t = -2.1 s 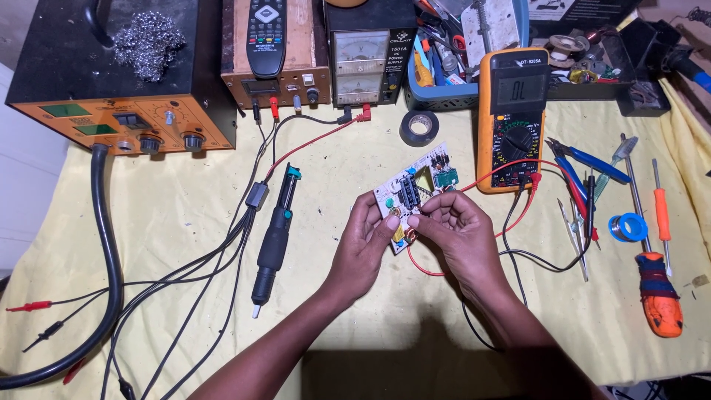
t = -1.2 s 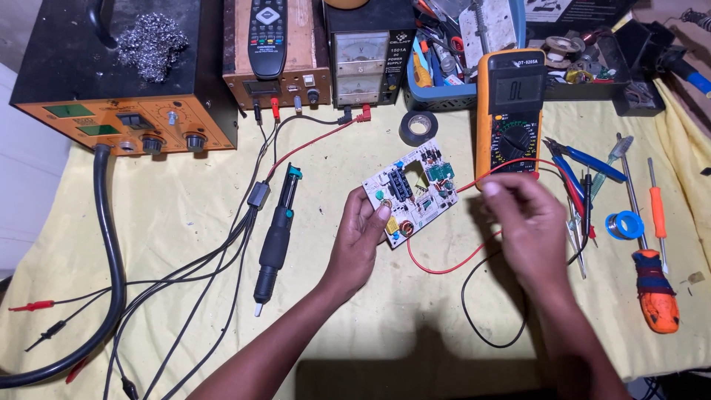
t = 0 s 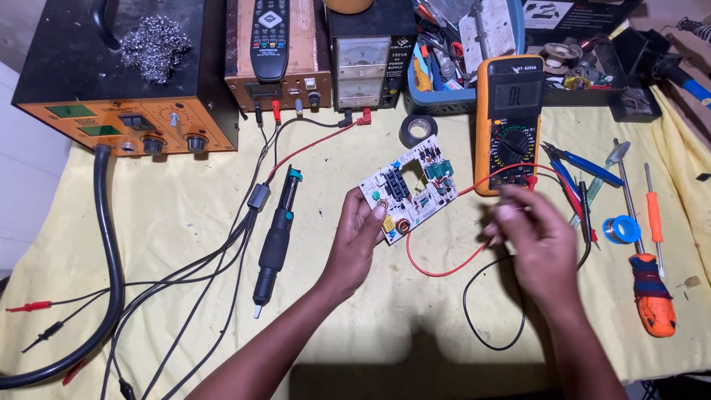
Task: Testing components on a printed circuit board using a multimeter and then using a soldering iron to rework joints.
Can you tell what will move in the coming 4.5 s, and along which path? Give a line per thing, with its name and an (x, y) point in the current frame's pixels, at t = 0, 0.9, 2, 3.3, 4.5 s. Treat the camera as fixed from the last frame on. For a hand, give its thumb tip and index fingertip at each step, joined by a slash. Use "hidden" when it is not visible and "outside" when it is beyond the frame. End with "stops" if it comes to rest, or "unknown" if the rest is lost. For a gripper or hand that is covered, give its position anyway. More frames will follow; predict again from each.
metal tweezers: (502, 200) (427, 223) stops
left hand: (382, 209)/(383, 189) (379, 207)/(381, 187) (382, 209)/(385, 188) (389, 213)/(393, 200) (386, 214)/(394, 194)
right hand: (503, 210)/(498, 187) (430, 228)/(422, 217) (430, 226)/(424, 213) (430, 224)/(421, 217) (438, 227)/(427, 218)

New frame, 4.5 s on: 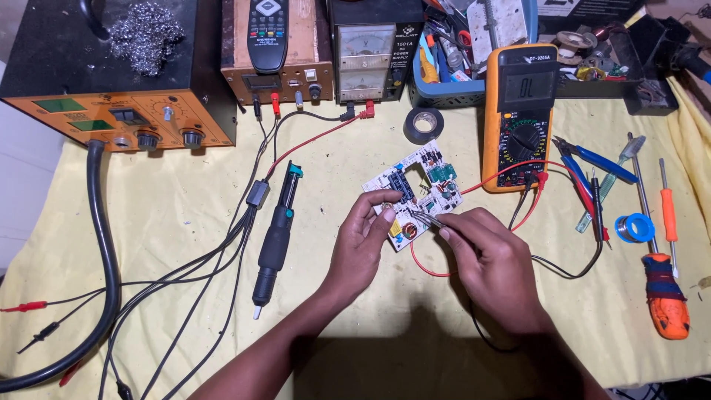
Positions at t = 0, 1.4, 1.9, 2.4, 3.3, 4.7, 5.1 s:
printed circuit board: (413, 193) (413, 192) (414, 191) (414, 192) (413, 190) (418, 196) (425, 204)
metal tweezers: (432, 221) (427, 220) (427, 221) (427, 221) (427, 224) (479, 210) (499, 204)
right hand: (444, 227)/(433, 218) (440, 229)/(427, 219) (439, 228)/(427, 219) (438, 229)/(428, 219) (437, 233)/(429, 225) (471, 219)/(476, 196) (475, 205)/(471, 196)

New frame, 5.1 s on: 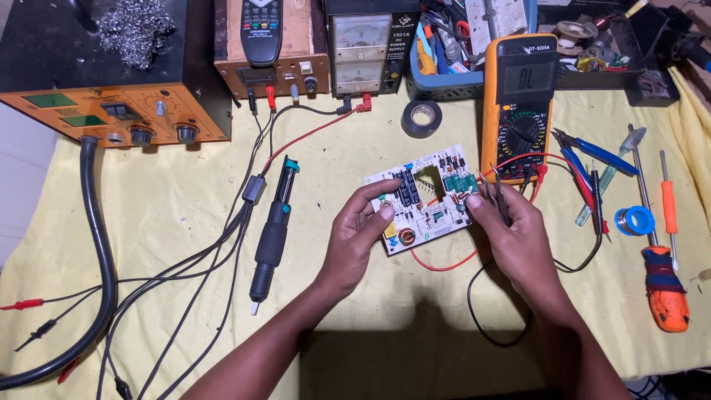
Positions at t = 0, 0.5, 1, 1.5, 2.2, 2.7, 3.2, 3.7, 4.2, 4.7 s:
printed circuit board: (423, 199) (422, 199) (444, 190) (445, 194) (446, 199) (447, 206) (446, 210) (434, 196) (364, 139) (343, 162)
metal tweezers: (498, 198) (488, 195) (521, 186) (524, 187) (528, 188) (524, 192) (521, 193) (509, 202) (442, 219) (441, 225)
left hand: (393, 214)/(396, 180) (386, 207)/(386, 171) (431, 248)/(427, 207) (431, 250)/(430, 209) (437, 259)/(432, 216) (430, 264)/(428, 225) (432, 275)/(426, 233) (410, 247)/(404, 216) (322, 177)/(337, 168) (301, 198)/(330, 178)
right hand: (474, 199)/(470, 190) (469, 197)/(462, 208) (503, 186)/(493, 196) (505, 188)/(495, 199) (506, 192)/(496, 201) (501, 199)/(497, 210) (500, 201)/(496, 211) (525, 185)/(476, 184) (446, 226)/(437, 207) (448, 235)/(440, 213)

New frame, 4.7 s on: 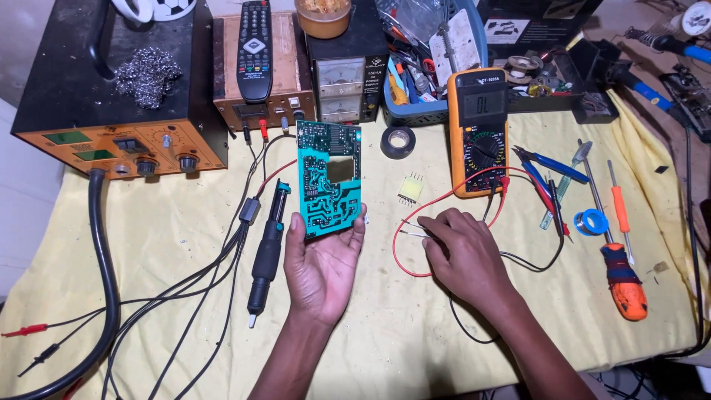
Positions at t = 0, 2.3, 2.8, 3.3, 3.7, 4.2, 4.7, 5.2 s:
printed circuit board: (330, 179) (352, 189) (369, 197) (384, 202) (396, 205) stops
metal tweezers: (420, 231) (442, 232) stops
blue-handled soldering iron: (671, 44) hidden hidden (602, 234) (495, 247) (481, 251) (472, 250) (468, 247)
left hand: (294, 212)/(319, 194) (304, 229)/(353, 192) (323, 245)/(351, 203) (329, 250)/(356, 212) (343, 250)/(370, 208) (340, 247)/(369, 207) (340, 247)/(374, 210) (340, 245)/(378, 210)

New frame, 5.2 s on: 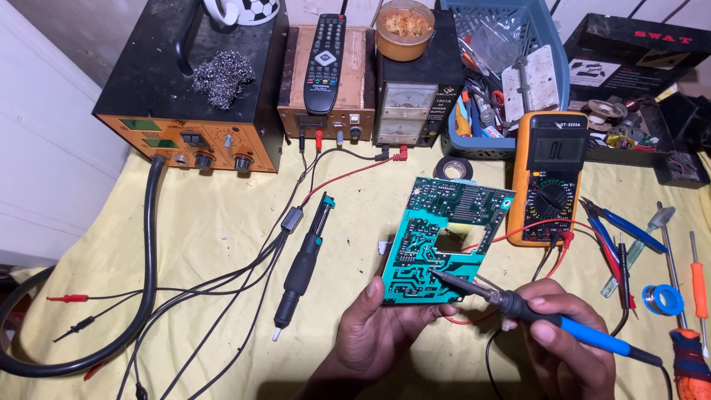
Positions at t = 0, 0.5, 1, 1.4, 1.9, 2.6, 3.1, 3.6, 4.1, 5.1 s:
printed circuit board: (444, 241) (445, 242) (446, 241) (447, 242) (430, 239) (410, 229) (393, 221) (374, 209) (376, 210) (384, 213)
blue-handled soldering iron: (521, 309) (525, 313) (521, 311) (522, 308) (640, 299) outside outside (479, 273) (556, 324) (456, 259)
blue solder wire spool: (663, 299) (663, 299) (663, 299) (663, 299) (669, 300) (677, 302) (674, 298) (459, 293) (441, 287) (430, 283)
left hand: (380, 280)/(424, 246) (378, 280)/(423, 248) (378, 281)/(428, 249) (378, 280)/(429, 249) (368, 277)/(421, 244) (356, 272)/(405, 224) (338, 268)/(389, 217) (323, 262)/(372, 209) (325, 264)/(372, 210) (330, 265)/(369, 208)
right hand: (542, 333)/(532, 309) (547, 340)/(540, 314) (541, 339)/(535, 315) (541, 337)/(537, 311) (689, 325)/(659, 291) (667, 318)/(685, 302) (663, 308)/(686, 298) (447, 310)/(458, 299) (580, 375)/(563, 313) (458, 302)/(444, 285)

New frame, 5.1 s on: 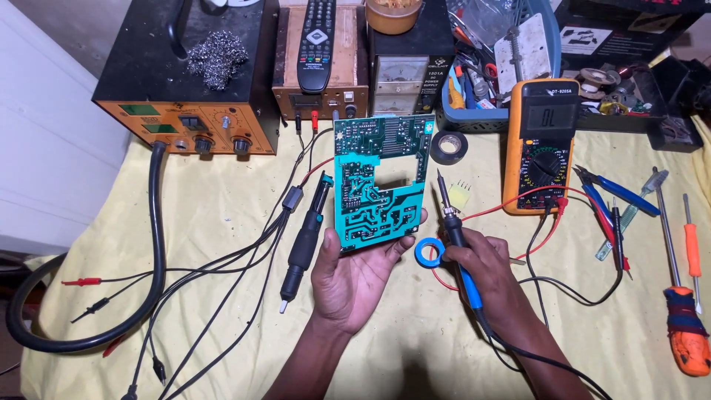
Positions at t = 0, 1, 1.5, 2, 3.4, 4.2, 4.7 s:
blue-handled soldering iron: (454, 230) (479, 229) (494, 230) (517, 309) (511, 307) stops
left hand: (331, 232)/(367, 180) (336, 233)/(377, 185) stops
right hand: (457, 272)/(443, 255) (465, 261)/(462, 249) (472, 262)/(474, 246) (527, 336)/(514, 312) (518, 332)/(506, 310) stops

